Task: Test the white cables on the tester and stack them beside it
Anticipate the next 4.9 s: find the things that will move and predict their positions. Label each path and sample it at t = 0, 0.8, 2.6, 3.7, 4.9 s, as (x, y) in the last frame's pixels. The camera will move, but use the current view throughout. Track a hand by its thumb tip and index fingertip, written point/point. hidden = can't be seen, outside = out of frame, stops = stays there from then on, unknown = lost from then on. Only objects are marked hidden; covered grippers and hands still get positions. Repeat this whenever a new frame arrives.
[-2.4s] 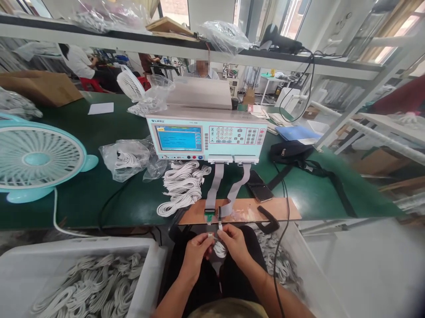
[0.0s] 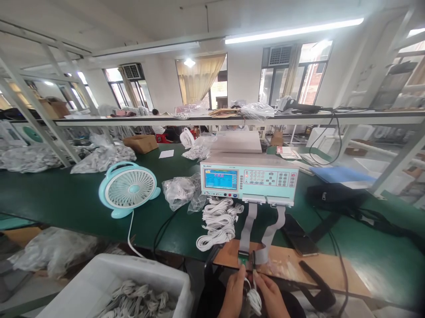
coiled white cable: (254, 299) (250, 298) (249, 297) outside hidden
coiled white cable: (214, 238) (214, 238) (214, 238) (214, 238) (223, 234)
left hand: (245, 268)/(250, 273) (247, 267)/(256, 274) (241, 267)/(250, 274) (245, 291)/(252, 296) (225, 242)/(226, 231)
right hand: (255, 275)/(249, 279) (261, 293)/(257, 299) (255, 275)/(255, 291) (257, 291)/(258, 306) (258, 307)/outside

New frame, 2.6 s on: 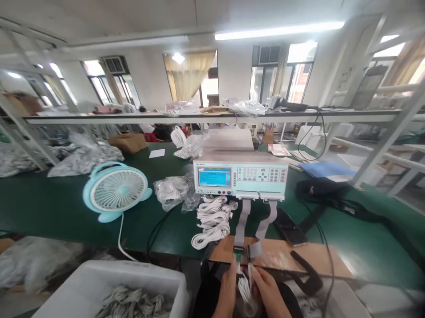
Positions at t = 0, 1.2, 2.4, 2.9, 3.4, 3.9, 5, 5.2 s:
coiled white cable: (244, 288) (247, 309) hidden hidden hidden hidden hidden hidden
coiled white cable: (210, 236) (210, 236) (218, 230) (224, 286) (248, 303) (251, 300) (253, 293) (253, 292)
left hand: (236, 260)/(245, 266) (241, 282)/(247, 287) (220, 238)/(221, 227) (229, 297)/(223, 281) (249, 285)/(250, 282) (248, 283)/(246, 279) (241, 268)/(243, 281) (241, 268)/(243, 281)
right hand: (250, 267)/(251, 281) (252, 281)/(253, 295) (253, 296)/(253, 309) (244, 294)/(238, 291) (252, 290)/(248, 294) (253, 278)/(251, 287) (251, 266)/(249, 272) (251, 266)/(249, 273)

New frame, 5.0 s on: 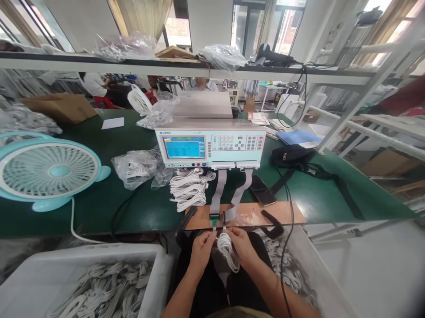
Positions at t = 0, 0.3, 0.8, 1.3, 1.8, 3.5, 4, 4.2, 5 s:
coiled white cable: (191, 201) (191, 201) (191, 201) (191, 201) (191, 201) (193, 200) (204, 256) (213, 268) (221, 248)
left hand: (216, 232)/(218, 242) (216, 232)/(218, 242) (215, 230)/(220, 238) (211, 229)/(213, 229) (216, 227)/(220, 234) (185, 205)/(187, 201) (189, 265)/(203, 256) (205, 282)/(221, 274) (216, 237)/(217, 238)

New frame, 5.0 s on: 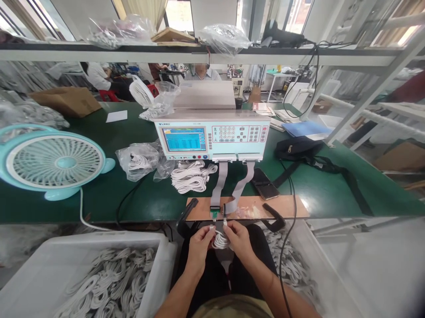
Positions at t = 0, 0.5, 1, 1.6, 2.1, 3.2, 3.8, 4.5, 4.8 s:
coiled white cable: (191, 185) (191, 185) (191, 185) (191, 185) (191, 185) (195, 189) (225, 264) (229, 247) (226, 244)
left hand: (216, 228)/(217, 229) (216, 227)/(218, 233) (217, 224)/(219, 231) (211, 219)/(221, 225) (213, 217)/(220, 226) (188, 198)/(192, 190) (228, 267)/(226, 252) (223, 236)/(224, 235) (219, 230)/(220, 232)
right hand: (225, 226)/(224, 231) (223, 223)/(222, 229) (222, 223)/(223, 230) (223, 222)/(220, 228) (223, 222)/(222, 229) (239, 259)/(234, 255) (229, 251)/(228, 259) (227, 228)/(228, 233) (226, 226)/(228, 232)

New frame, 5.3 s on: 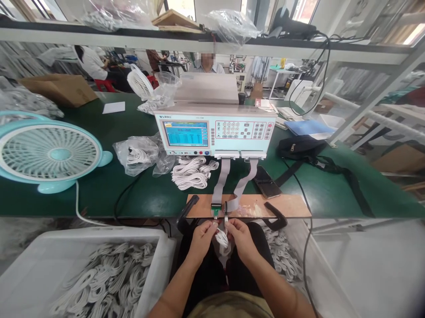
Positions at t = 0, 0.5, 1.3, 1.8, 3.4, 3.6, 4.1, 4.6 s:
coiled white cable: (191, 182) (191, 182) (191, 182) (191, 182) (195, 195) (211, 238) (219, 245) (227, 252)
left hand: (217, 223)/(219, 232) (217, 222)/(219, 232) (217, 222)/(218, 233) (216, 221)/(220, 230) (190, 200)/(194, 192) (206, 244)/(210, 242) unknown
right hand: (226, 222)/(228, 230) (226, 222)/(227, 228) (227, 222)/(228, 228) (227, 222)/(222, 225) (246, 257)/(243, 256) (236, 248)/(225, 243) unknown

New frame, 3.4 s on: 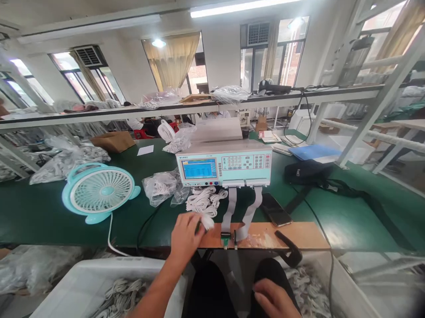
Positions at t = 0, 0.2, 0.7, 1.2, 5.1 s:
coiled white cable: (205, 222) (219, 269) (228, 277) (237, 286) hidden
left hand: (200, 227)/(203, 219) (214, 273)/(218, 271) unknown
right hand: (256, 292)/(253, 293) (242, 276)/(233, 273) unknown

